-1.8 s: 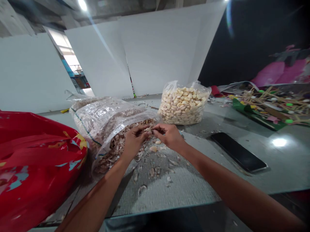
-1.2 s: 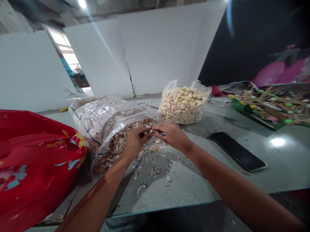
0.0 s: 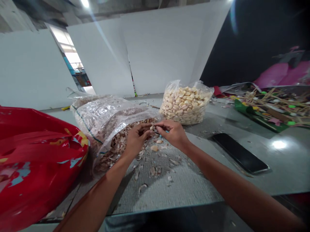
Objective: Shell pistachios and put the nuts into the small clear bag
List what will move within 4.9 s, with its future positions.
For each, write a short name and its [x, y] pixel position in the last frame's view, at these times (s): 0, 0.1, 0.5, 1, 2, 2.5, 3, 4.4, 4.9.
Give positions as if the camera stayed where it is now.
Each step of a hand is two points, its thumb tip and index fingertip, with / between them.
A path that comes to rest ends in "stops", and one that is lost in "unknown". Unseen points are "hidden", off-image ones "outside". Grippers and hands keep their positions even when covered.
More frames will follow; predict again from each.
left hand: [153, 131]/[152, 125] [154, 132]/[154, 128] [154, 133]/[153, 131] [152, 132]/[151, 127] [151, 132]/[152, 131] [153, 133]/[153, 131] [150, 128]/[149, 126] [152, 134]/[152, 133] [152, 132]/[154, 132]

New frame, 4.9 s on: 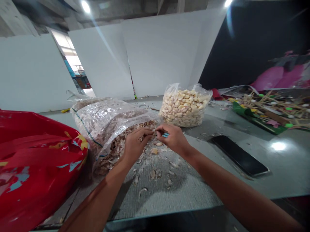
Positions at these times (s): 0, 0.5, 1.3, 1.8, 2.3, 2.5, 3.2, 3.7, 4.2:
pale nut kernel: [154, 132] [149, 130] [153, 132] [150, 129] [149, 128] [151, 130] [150, 129] [151, 131] [188, 79]
left hand: [152, 135]/[154, 134] [150, 131]/[148, 129] [153, 135]/[153, 130] [151, 132]/[151, 128] [149, 130]/[150, 126] [150, 131]/[152, 127] [150, 130]/[150, 126] [152, 132]/[153, 134] [143, 126]/[147, 130]
right hand: [159, 133]/[155, 132] [164, 125]/[161, 122] [157, 133]/[153, 134] [160, 132]/[158, 131] [156, 132]/[155, 128] [155, 133]/[156, 133] [154, 133]/[155, 135] [153, 135]/[150, 130] [190, 77]/[190, 74]

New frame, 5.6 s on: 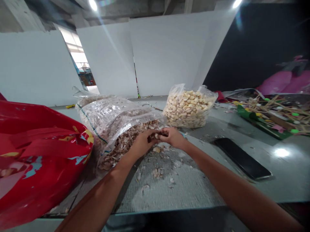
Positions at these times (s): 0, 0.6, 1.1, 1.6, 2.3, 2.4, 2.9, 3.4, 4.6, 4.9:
nut with brown skin: [157, 136] [154, 135] [155, 134] [155, 134] [151, 134] [149, 134] hidden hidden [148, 139] [148, 138]
left hand: [159, 140]/[159, 132] [156, 138]/[156, 135] [156, 137]/[156, 135] [158, 138]/[156, 136] [155, 133]/[155, 130] [154, 133]/[155, 130] [151, 136]/[157, 135] [149, 132]/[153, 128] [167, 143]/[162, 137] [168, 147]/[164, 138]
right hand: [157, 137]/[157, 137] [158, 135]/[155, 133] [159, 134]/[156, 129] [160, 134]/[156, 129] [173, 125]/[166, 120] [173, 127]/[166, 121] [176, 134]/[166, 122] [168, 135]/[163, 119] [170, 150]/[170, 151] [171, 151]/[170, 158]

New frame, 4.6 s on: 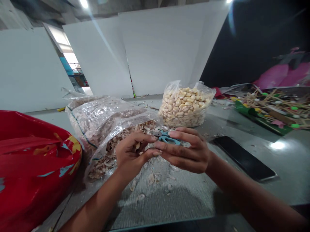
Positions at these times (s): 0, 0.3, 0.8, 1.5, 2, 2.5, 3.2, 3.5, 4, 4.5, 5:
nut with brown skin: [138, 146] [138, 145] [139, 142] [142, 139] hidden hidden hidden hidden hidden hidden hidden
left hand: [160, 151]/[154, 143] [161, 156]/[157, 144] [159, 144]/[154, 141] [159, 144]/[157, 135] [157, 138]/[153, 148] [145, 131]/[146, 140] [148, 132]/[148, 136] [148, 133]/[147, 139] [153, 137]/[152, 138] [153, 141]/[150, 142] [154, 141]/[150, 141]
right hand: [165, 156]/[165, 158] [167, 158]/[165, 167] [166, 153]/[162, 157] [162, 154]/[156, 154] [156, 156]/[152, 158] [159, 153]/[151, 153] [163, 149]/[154, 153] [162, 150]/[153, 154] [162, 147]/[157, 148] [165, 150]/[156, 153] [165, 152]/[156, 154]

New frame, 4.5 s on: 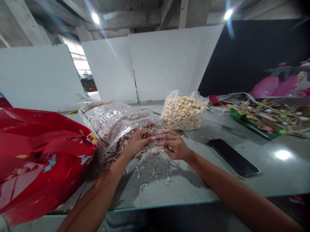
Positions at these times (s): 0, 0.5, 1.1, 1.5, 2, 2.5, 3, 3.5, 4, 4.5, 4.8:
left hand: [156, 138]/[153, 140] [156, 138]/[153, 139] [156, 138]/[153, 139] [152, 134]/[151, 136] [153, 134]/[151, 136] [153, 134]/[152, 137] [155, 135]/[152, 137] [156, 135]/[153, 137] [155, 134]/[154, 136] [154, 134]/[155, 136] [158, 138]/[158, 134]
right hand: [165, 147]/[158, 148] [165, 147]/[158, 148] [164, 147]/[157, 148] [163, 147]/[155, 148] [165, 147]/[157, 148] [164, 146]/[157, 147] [166, 147]/[158, 148] [166, 146]/[158, 147] [165, 145]/[158, 145] [163, 143]/[160, 143] [158, 137]/[158, 132]

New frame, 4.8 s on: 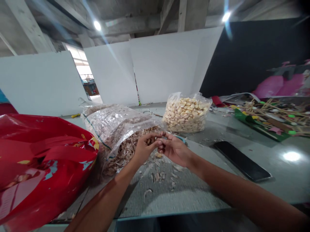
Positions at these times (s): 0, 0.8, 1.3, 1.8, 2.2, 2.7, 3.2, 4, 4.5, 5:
left hand: [162, 141]/[161, 137] [158, 145]/[161, 139] [158, 142]/[160, 137] [156, 139]/[157, 136] [151, 137]/[154, 133] [147, 136]/[150, 134] [154, 138]/[155, 135] [153, 137]/[156, 137] [150, 136]/[153, 133] unknown
right hand: [162, 141]/[161, 135] [162, 147]/[159, 134] [162, 145]/[159, 132] [162, 137]/[160, 130] [161, 139]/[158, 131] [160, 141]/[158, 133] [171, 143]/[163, 130] [166, 137]/[161, 128] [168, 132]/[162, 129] [171, 130]/[175, 138]

